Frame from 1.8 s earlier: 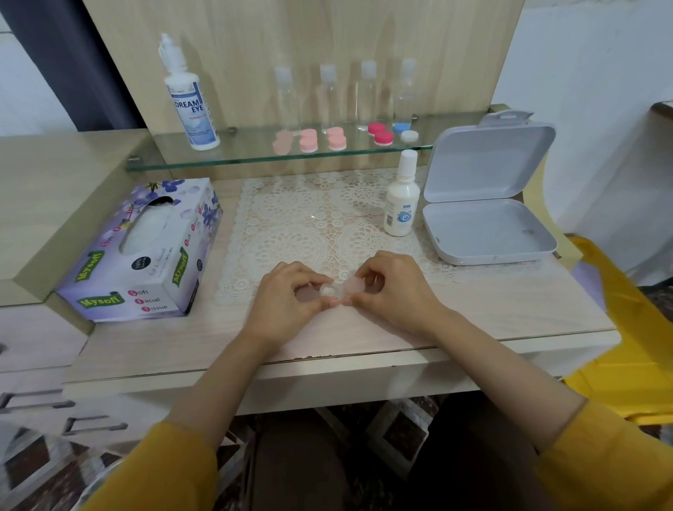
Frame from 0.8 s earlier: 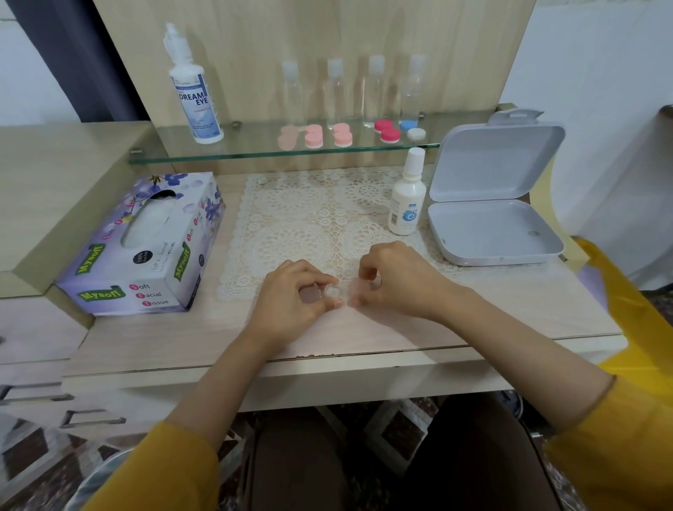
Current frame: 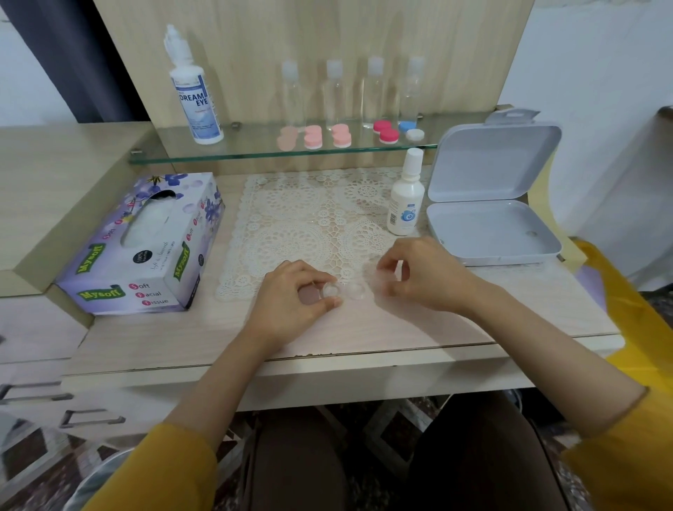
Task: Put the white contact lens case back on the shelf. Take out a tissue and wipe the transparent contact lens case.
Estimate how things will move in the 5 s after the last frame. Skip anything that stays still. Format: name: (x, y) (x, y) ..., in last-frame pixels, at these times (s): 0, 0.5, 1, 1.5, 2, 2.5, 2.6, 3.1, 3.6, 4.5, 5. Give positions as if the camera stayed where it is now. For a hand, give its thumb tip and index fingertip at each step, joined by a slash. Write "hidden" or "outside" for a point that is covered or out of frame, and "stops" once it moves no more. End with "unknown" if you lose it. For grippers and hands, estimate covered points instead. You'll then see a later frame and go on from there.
transparent contact lens case: (343, 290) (344, 289) (348, 284) (496, 227) hidden hidden hidden hidden (354, 276) (342, 280) (341, 280)
left hand: (341, 296)/(338, 277) (341, 296)/(340, 273) (340, 299)/(334, 272) (376, 265)/(369, 251) (412, 282)/(404, 263) (411, 282)/(403, 263) (413, 283)/(403, 263) (404, 280)/(402, 264) (289, 268)/(292, 253) (184, 197)/(189, 193) (149, 222)/(151, 199)
right hand: (383, 277)/(375, 270) (349, 300)/(356, 272) (353, 293)/(358, 280) (474, 231)/(485, 220) (513, 225)/(507, 205) (519, 240)/(502, 216) (518, 240)/(502, 217) (510, 239)/(503, 215) (368, 270)/(372, 258) (341, 271)/(354, 267) (340, 274)/(345, 260)

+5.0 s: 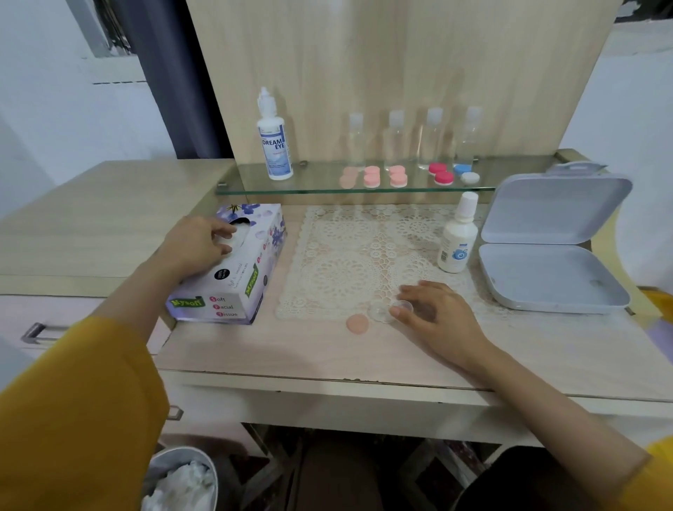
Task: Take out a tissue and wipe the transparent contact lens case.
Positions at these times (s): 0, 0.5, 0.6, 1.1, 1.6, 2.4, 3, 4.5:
white tissue: (233, 236) (234, 236) (235, 235) (276, 232) (354, 292) (370, 300) (356, 304) (377, 312)
left hand: (228, 244)/(231, 225) (215, 239)/(232, 244) (217, 235)/(229, 237) (276, 204)/(284, 191) (357, 266)/(365, 258) (368, 268)/(370, 249) (360, 283)/(370, 267) (382, 316)/(379, 313)
right hand: (390, 306)/(395, 292) (387, 306)/(396, 294) (389, 307)/(394, 294) (401, 293)/(401, 283) (372, 269)/(379, 273) (367, 294)/(387, 266) (391, 292)/(390, 281) (400, 317)/(392, 301)

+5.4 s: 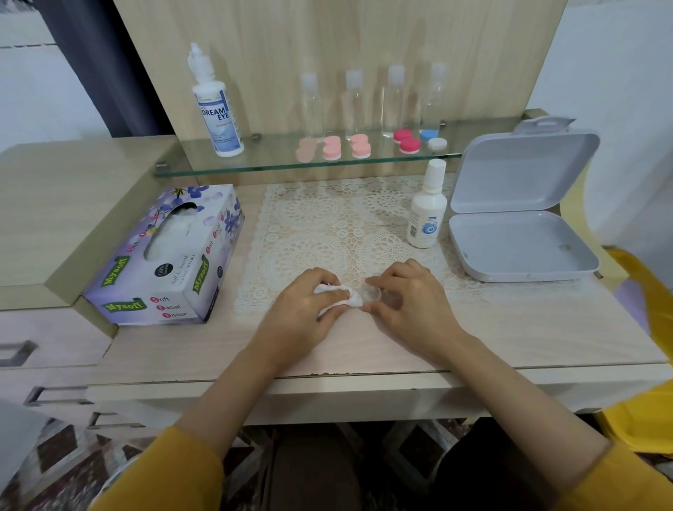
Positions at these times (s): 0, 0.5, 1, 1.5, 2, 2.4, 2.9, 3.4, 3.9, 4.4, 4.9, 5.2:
transparent contact lens case: (365, 294) (367, 293) (367, 294) (367, 294) (364, 296) (365, 291) (371, 288) (371, 289) (349, 285) (354, 293) (352, 297) (352, 298)
white tissue: (339, 296) (341, 294) (341, 295) (342, 295) (339, 296) (324, 286) (343, 299) (346, 300) (398, 285) (385, 290) (387, 304) (378, 302)
left hand: (346, 300)/(346, 292) (348, 299)/(350, 296) (345, 300)/(350, 296) (347, 301)/(350, 298) (348, 300)/(341, 299) (337, 280)/(336, 268) (353, 284)/(356, 280) (359, 286)/(363, 277) (348, 300)/(349, 270) (360, 303)/(361, 277) (356, 307)/(356, 283) (352, 309)/(356, 286)
right hand: (361, 303)/(364, 282) (364, 300)/(363, 289) (365, 299)/(362, 285) (363, 300)/(363, 287) (364, 298)/(361, 292) (368, 303)/(368, 288) (363, 292)/(363, 276) (368, 291)/(373, 278) (418, 269)/(422, 271) (374, 285)/(381, 284) (389, 289)/(383, 287) (380, 295)/(374, 291)

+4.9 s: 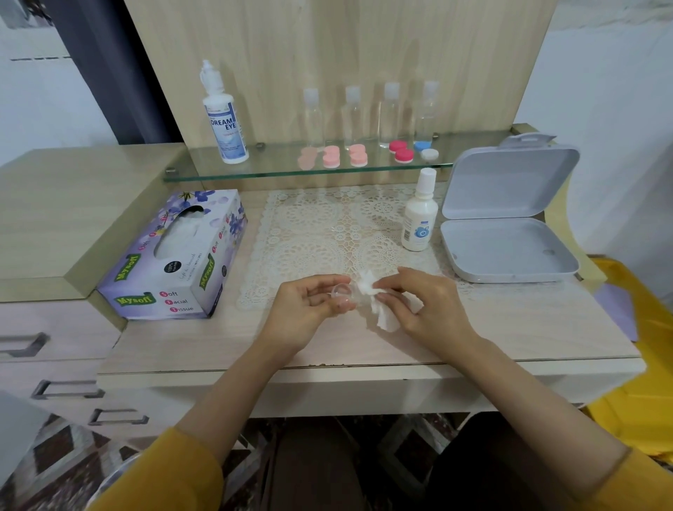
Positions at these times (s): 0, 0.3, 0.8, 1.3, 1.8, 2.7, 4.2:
transparent contact lens case: (348, 294) (348, 295) (354, 298) (355, 303) (355, 301) (356, 299) (382, 273)
white tissue: (381, 300) (373, 298) (374, 300) (377, 306) (377, 305) (379, 303) (367, 295)
left hand: (351, 303)/(352, 280) (348, 305)/(352, 284) (358, 313)/(361, 283) (357, 314)/(356, 284) (357, 311)/(356, 281) (357, 309)/(356, 279) (345, 290)/(352, 283)
right hand: (383, 287)/(377, 285) (374, 292)/(369, 289) (372, 300)/(372, 295) (368, 304)/(373, 302) (371, 304)/(374, 300) (377, 294)/(377, 295) (386, 275)/(388, 256)

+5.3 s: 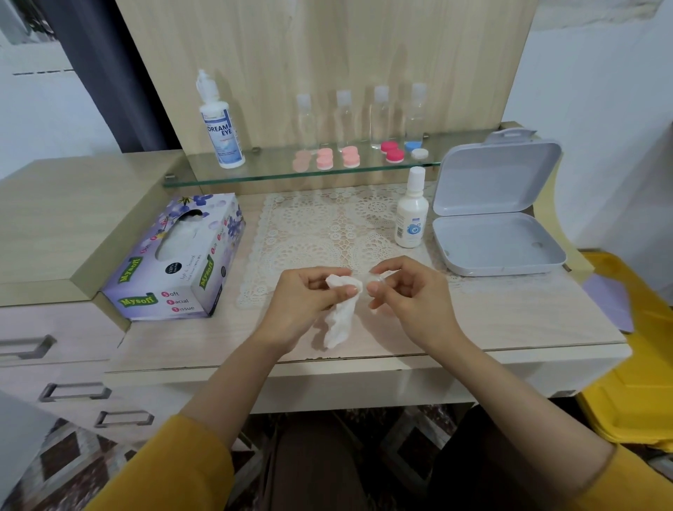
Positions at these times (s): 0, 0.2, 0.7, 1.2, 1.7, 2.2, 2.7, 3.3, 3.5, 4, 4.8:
transparent contact lens case: (370, 280) (366, 284) (367, 280) (367, 280) (365, 275) (351, 271) (354, 274) (354, 285) stops
white tissue: (342, 309) (332, 312) (342, 307) (343, 310) (335, 308) (361, 305) (387, 305) (381, 302) (384, 298) (377, 304) (385, 306)
left hand: (356, 289)/(354, 272) (352, 294)/(353, 277) (357, 290)/(353, 277) (358, 288)/(352, 280) (357, 288)/(355, 262) (353, 274)/(350, 255) (341, 277)/(341, 262) (348, 287)/(351, 273) stops
right hand: (366, 283)/(371, 274) (368, 286)/(371, 276) (364, 281)/(368, 271) (363, 280)/(366, 271) (356, 282)/(367, 261) (361, 294)/(373, 286) (375, 281)/(381, 285) (364, 284)/(370, 276) (371, 281)/(368, 277) (363, 289)/(363, 272) (372, 289)/(367, 277)

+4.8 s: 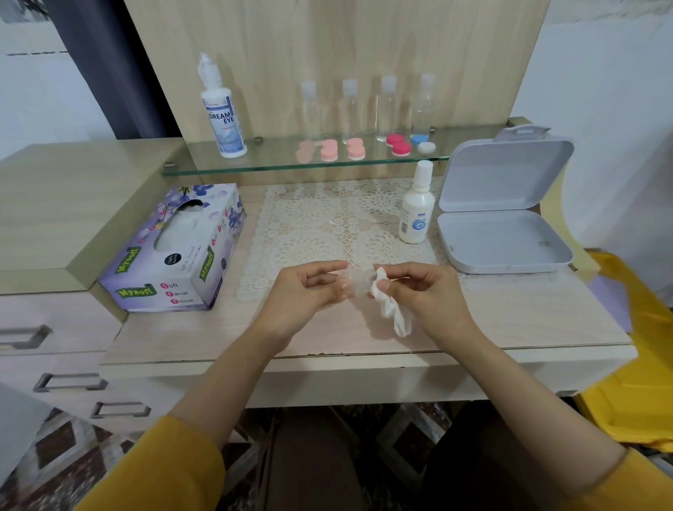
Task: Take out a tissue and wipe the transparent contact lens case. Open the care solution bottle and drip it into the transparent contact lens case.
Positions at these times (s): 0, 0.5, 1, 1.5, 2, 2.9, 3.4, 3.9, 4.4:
transparent contact lens case: (355, 281) (344, 265) (347, 281) hidden hidden hidden hidden hidden hidden
white tissue: (390, 302) (403, 296) (398, 288) (206, 363) (97, 485) outside hidden hidden hidden
left hand: (350, 283)/(352, 266) (344, 268)/(346, 245) (347, 279)/(346, 261) (153, 369)/(163, 358) outside outside outside/(72, 501) (233, 323)/(241, 311) (296, 285)/(301, 271)
right hand: (376, 284)/(372, 273) (388, 272)/(392, 274) (387, 267)/(388, 272) (208, 331)/(203, 339) (88, 468)/(93, 469) (97, 487)/(111, 461) (82, 464)/(89, 452) (271, 300)/(279, 281) (409, 254)/(410, 244)

